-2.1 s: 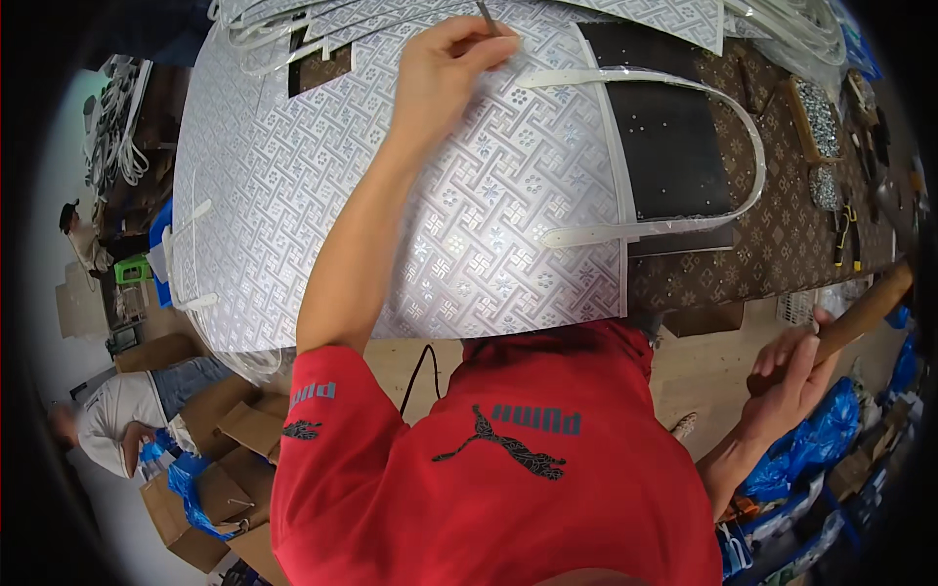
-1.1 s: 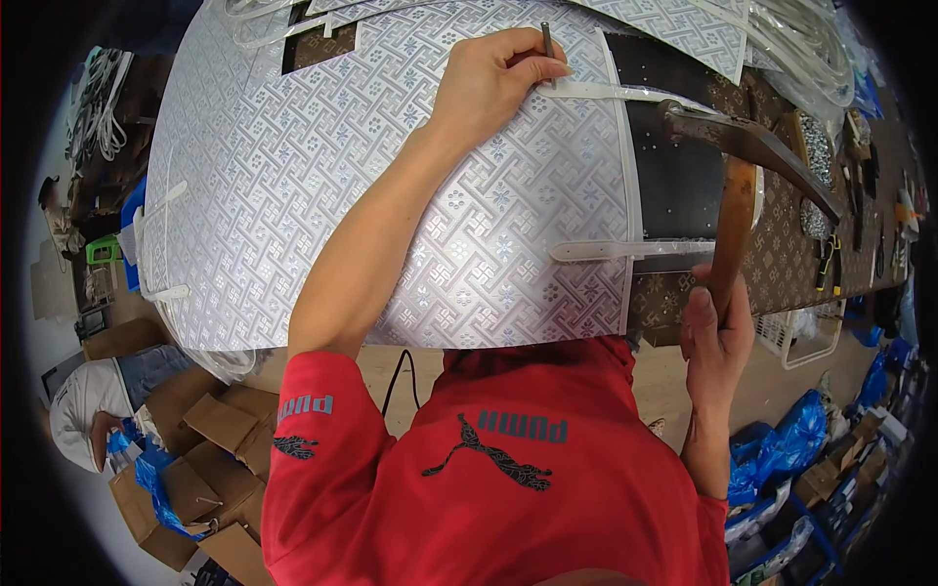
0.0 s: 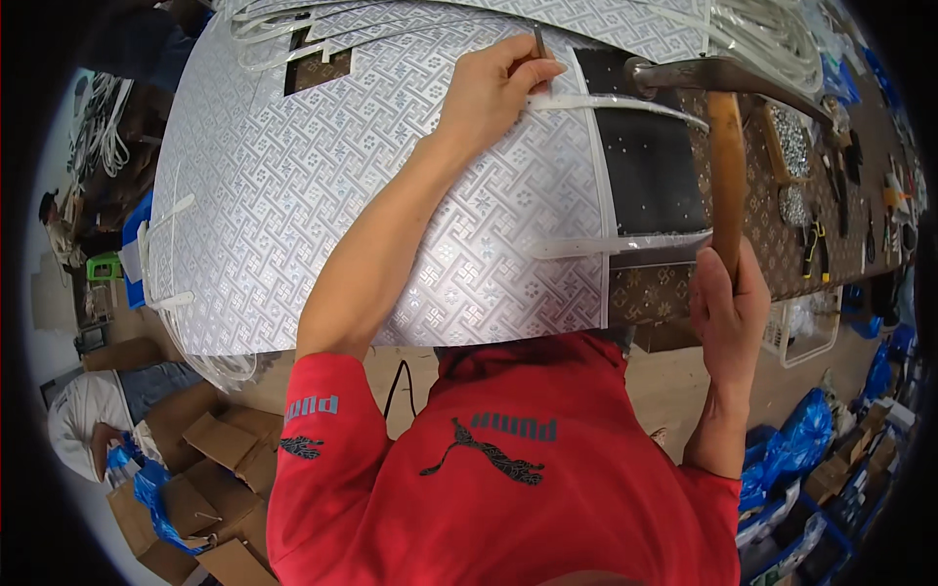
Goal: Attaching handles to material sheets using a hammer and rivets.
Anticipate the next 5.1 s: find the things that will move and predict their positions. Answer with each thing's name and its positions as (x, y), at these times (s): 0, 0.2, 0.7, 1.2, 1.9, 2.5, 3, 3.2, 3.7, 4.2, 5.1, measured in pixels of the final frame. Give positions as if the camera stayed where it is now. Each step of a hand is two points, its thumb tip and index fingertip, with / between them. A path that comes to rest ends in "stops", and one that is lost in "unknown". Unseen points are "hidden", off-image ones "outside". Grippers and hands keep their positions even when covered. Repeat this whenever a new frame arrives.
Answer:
wooden-handled hammer: (727, 161) (720, 172) (721, 136) (715, 98) (664, 182) (712, 226) (765, 205) (805, 212) (761, 243) (733, 240) (749, 283)
thin metal punch: (541, 48) (549, 58) (562, 64) (560, 65) (520, 176) (537, 166) (545, 175) (562, 181) (563, 133) (579, 156) (490, 112)
left hand: (548, 65)/(545, 69) (561, 75)/(560, 80) (569, 83)/(561, 83) (561, 76)/(549, 75) (528, 190)/(525, 187) (545, 188)/(543, 186) (546, 193)/(542, 189) (558, 202)/(552, 195) (564, 157)/(557, 158) (580, 180)/(576, 176) (522, 110)/(519, 124)
right hand: (710, 250)/(704, 257) (703, 258)/(697, 265) (715, 228)/(711, 239) (705, 205)/(711, 223) (612, 261)/(627, 268) (658, 307)/(662, 323) (720, 318)/(710, 320) (731, 321)/(725, 316) (722, 332)/(712, 335) (696, 331)/(691, 337) (720, 345)/(711, 372)

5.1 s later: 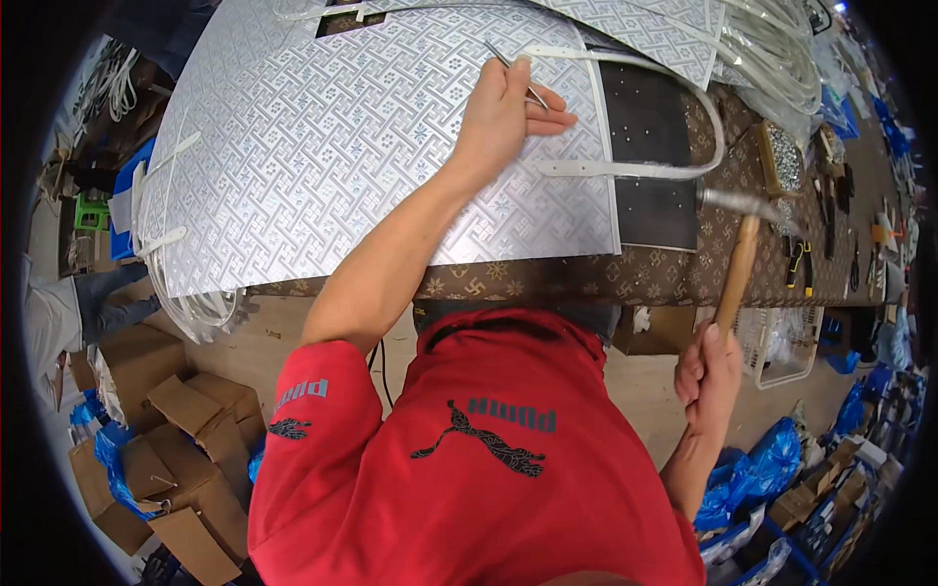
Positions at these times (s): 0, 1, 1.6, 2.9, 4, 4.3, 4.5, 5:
thin metal punch: (516, 75) hidden hidden hidden hidden hidden (211, 275) hidden
silver patterned sheet with white handles: (374, 158) (372, 141) outside (111, 168) (103, 106) (349, 91) (366, 164) (372, 178)
white rectangular board: hidden hidden (542, 121) (527, 134) (607, 135) stops
left hand: (546, 76)/(540, 90) (178, 243)/(167, 255) (79, 156)/(75, 161) unknown
right hand: (714, 320)/(704, 347) (603, 197)/(603, 191) outside (543, 137)/(543, 136) unknown

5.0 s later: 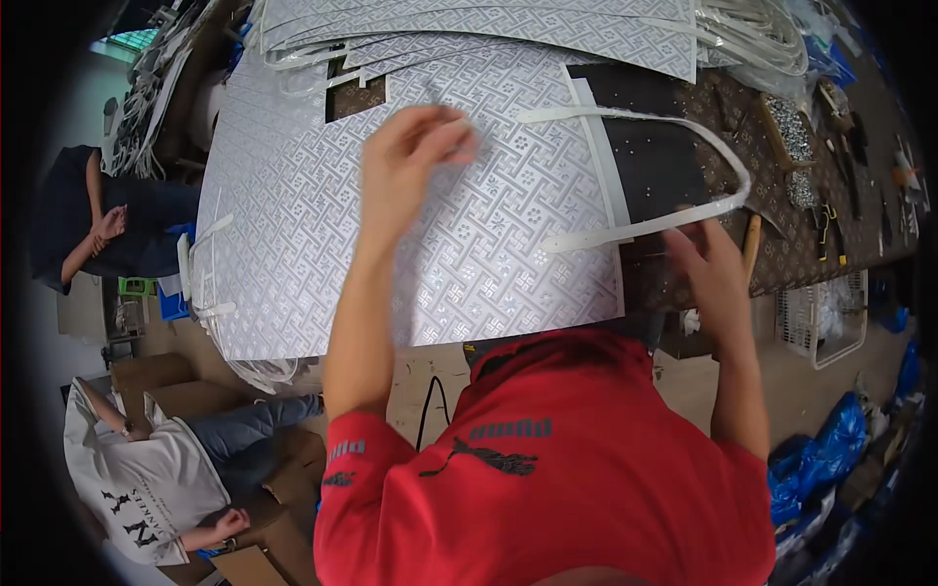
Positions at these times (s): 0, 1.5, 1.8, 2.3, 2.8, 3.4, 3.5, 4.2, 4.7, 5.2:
wooden-handled hammer: (752, 246) (811, 83) (676, 70) (709, 140) (705, 136) (733, 145) (722, 204) (669, 180) (700, 186) (687, 181)
thin metal punch: hidden (532, 86) (532, 86) (538, 71) (554, 78) (564, 68) (542, 57) (519, 137) (550, 154) (557, 156)
left hand: (447, 128)/(448, 103) (537, 105)/(536, 101) (529, 93)/(522, 98) (553, 88)/(553, 91) (560, 96)/(558, 96) (565, 85)/(555, 80) (548, 70)/(535, 66) (532, 157)/(533, 156) (554, 175)/(555, 176) (559, 177)/(561, 173)
right hand: (677, 239)/(680, 224) (717, 147)/(713, 142) (680, 159)/(678, 168) (700, 228)/(702, 246) (705, 216)/(700, 229) (703, 216)/(704, 214) (682, 261)/(685, 253) (652, 249)/(664, 247) (693, 262)/(677, 281) (682, 260)/(671, 274)

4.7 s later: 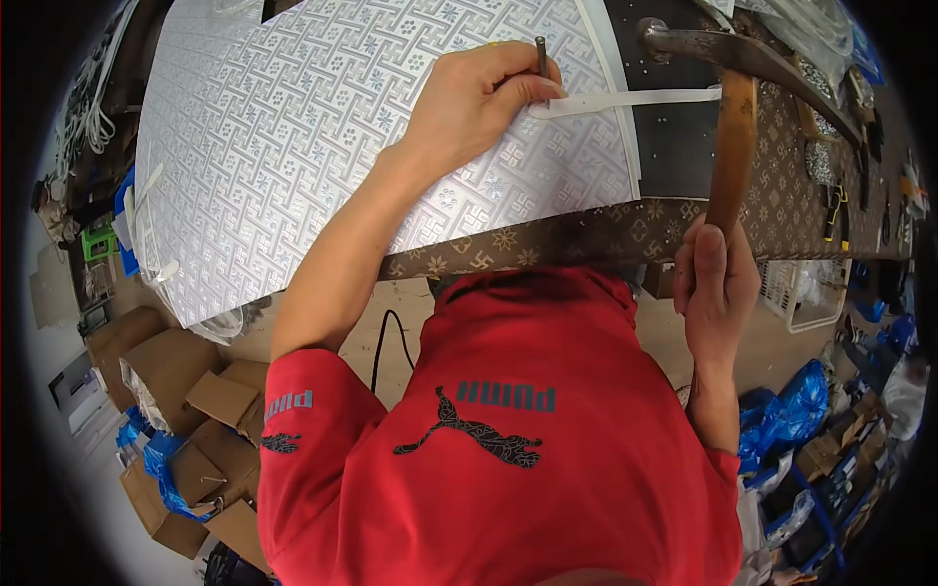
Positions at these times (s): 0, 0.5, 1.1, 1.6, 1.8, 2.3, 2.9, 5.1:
wooden-handled hammer: (734, 135) (721, 124) (749, 114) (766, 166) (768, 167) (769, 162) (711, 122) (743, 225)
thin metal punch: (542, 60) (551, 64) (560, 79) (582, 49) (586, 55) (595, 69) hidden hidden
left hand: (546, 86)/(546, 88) (552, 89)/(554, 85) (560, 100)/(541, 94) (589, 77)/(580, 77) (589, 81)/(581, 81) (594, 95)/(589, 84) (499, 17)/(501, 35) unknown
right hand: (717, 225)/(688, 239) (705, 220)/(683, 230) (740, 232)/(734, 248) (746, 254)/(724, 272) (745, 253)/(724, 271) (748, 260)/(732, 268) (720, 232)/(714, 235) unknown

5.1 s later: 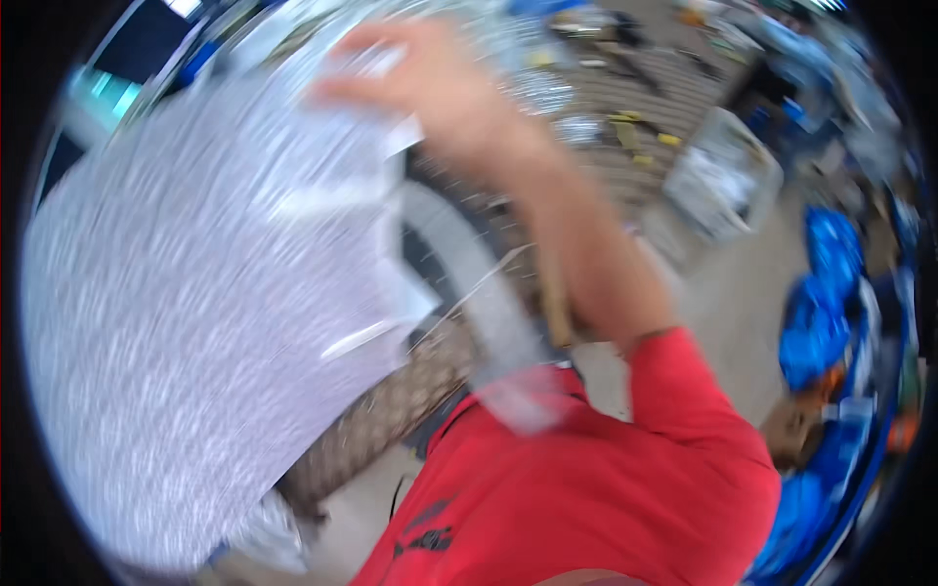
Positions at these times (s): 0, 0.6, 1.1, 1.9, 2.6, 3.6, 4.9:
wooden-handled hammer: (551, 293) (551, 293) (551, 293) (576, 272) (618, 202) (402, 177) (407, 169)
silver patterned sheet with white handles: (220, 322) (343, 397) (338, 392) (323, 399) stops
left hand: (46, 332)/(48, 332) (184, 461)/(184, 470) (188, 402)/(160, 375) (331, 248)/(335, 248) (339, 247)/(343, 249) (333, 248)/(337, 252) (361, 234)/(354, 235)
right hand: (314, 103)/(329, 81) (462, 206)/(457, 201) (498, 341)/(499, 318) (602, 281)/(592, 293) (620, 251)/(622, 276) (469, 244)/(481, 256) (468, 242)/(479, 239)

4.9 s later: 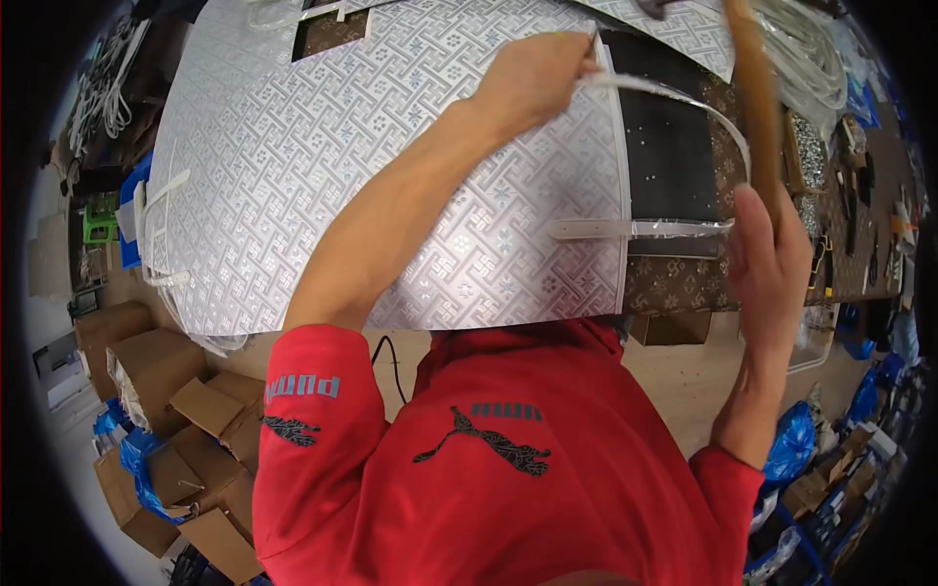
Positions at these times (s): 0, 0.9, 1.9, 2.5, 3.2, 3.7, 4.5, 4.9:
wooden-handled hammer: (753, 95) (685, 171) (702, 193) (828, 229) (761, 231) (736, 212) (770, 223) (742, 265)
thin metal punch: hidden (551, 136) (573, 131) (549, 91) (592, 121) (607, 128) (600, 129) (485, 81)
left hand: (588, 62)/(574, 55) (561, 165)/(559, 163) (576, 165)/(570, 154) (565, 132)/(554, 128) (592, 151)/(589, 150) (605, 161)/(601, 153) (603, 143)/(581, 145) (508, 85)/(509, 84)
right hand: (720, 201)/(724, 207) (643, 243)/(655, 247) (678, 280)/(678, 286) (749, 309)/(750, 323) (706, 309)/(709, 322) (690, 298)/(697, 309) (724, 307)/(729, 327) (723, 306)/(719, 329)

